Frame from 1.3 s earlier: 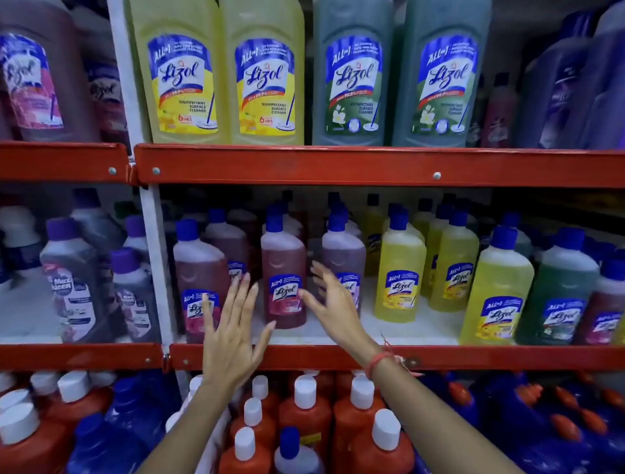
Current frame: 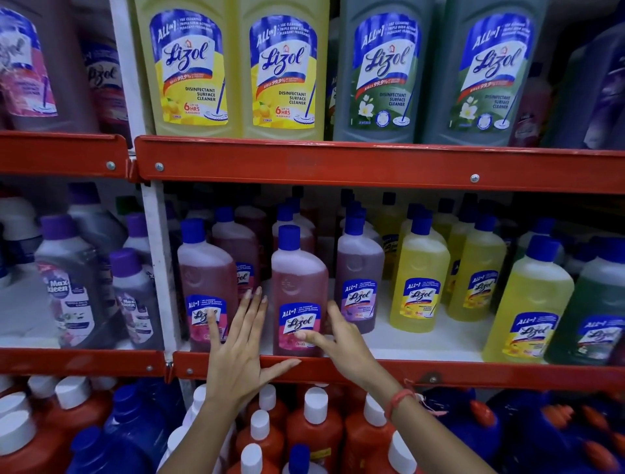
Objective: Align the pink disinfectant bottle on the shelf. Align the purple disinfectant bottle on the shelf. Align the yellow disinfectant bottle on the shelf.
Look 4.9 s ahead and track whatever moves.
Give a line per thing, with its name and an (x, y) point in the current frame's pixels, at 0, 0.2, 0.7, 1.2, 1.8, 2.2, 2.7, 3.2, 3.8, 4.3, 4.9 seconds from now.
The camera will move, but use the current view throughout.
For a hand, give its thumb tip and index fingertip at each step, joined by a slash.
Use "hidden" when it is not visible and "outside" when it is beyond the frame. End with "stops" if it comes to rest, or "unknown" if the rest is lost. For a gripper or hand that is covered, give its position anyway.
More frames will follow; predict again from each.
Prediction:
purple Lizol disinfectant bottle: (358, 277) (358, 277) (358, 277) (363, 291) (368, 298) stops
yellow Lizol disinfectant bottle: (420, 277) (420, 277) (420, 277) (420, 277) (420, 277) (420, 277) (422, 278) (432, 299) (438, 301) stops
left hand: (297, 353)/(262, 305) (297, 353)/(262, 305) (299, 354)/(261, 301) (298, 354)/(260, 304) (297, 354)/(260, 301) (279, 351)/(261, 320) (278, 351)/(260, 321) (281, 357)/(260, 328) (283, 345)/(266, 335) (248, 318)/(270, 310) (245, 321)/(269, 308)
right hand: (297, 330)/(313, 309) (311, 327)/(318, 309) (355, 304)/(369, 287) (361, 318)/(370, 299) (369, 330)/(373, 305) (418, 293)/(447, 284) (423, 279)/(430, 283) (440, 309)/(433, 307) (439, 311)/(456, 286) (327, 305)/(310, 309) (314, 306)/(299, 312)

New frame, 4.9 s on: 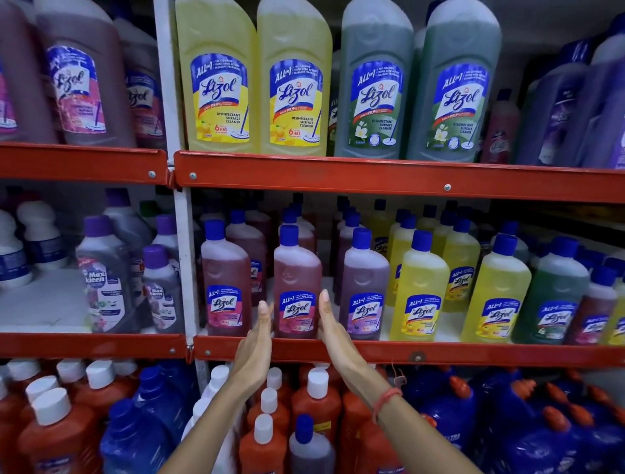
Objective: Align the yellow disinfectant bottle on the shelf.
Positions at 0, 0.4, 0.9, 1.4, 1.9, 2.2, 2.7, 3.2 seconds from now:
yellow Lizol disinfectant bottle: (420, 290) (420, 290) (420, 290) (420, 290) (420, 290) (420, 290) (436, 291) (435, 290)
left hand: (263, 301)/(278, 297) (281, 309)/(281, 300) (348, 303)/(357, 300) (350, 306)/(349, 301) (346, 302)/(353, 305) (405, 301)/(413, 305) (417, 293)/(414, 297) (416, 294)/(421, 298)
right hand: (319, 289)/(304, 299) (368, 301)/(346, 312) (392, 299)/(379, 298) (401, 299)/(380, 300) (421, 297)/(395, 302) (464, 303)/(445, 303) (476, 297)/(458, 290) (476, 298)/(459, 291)

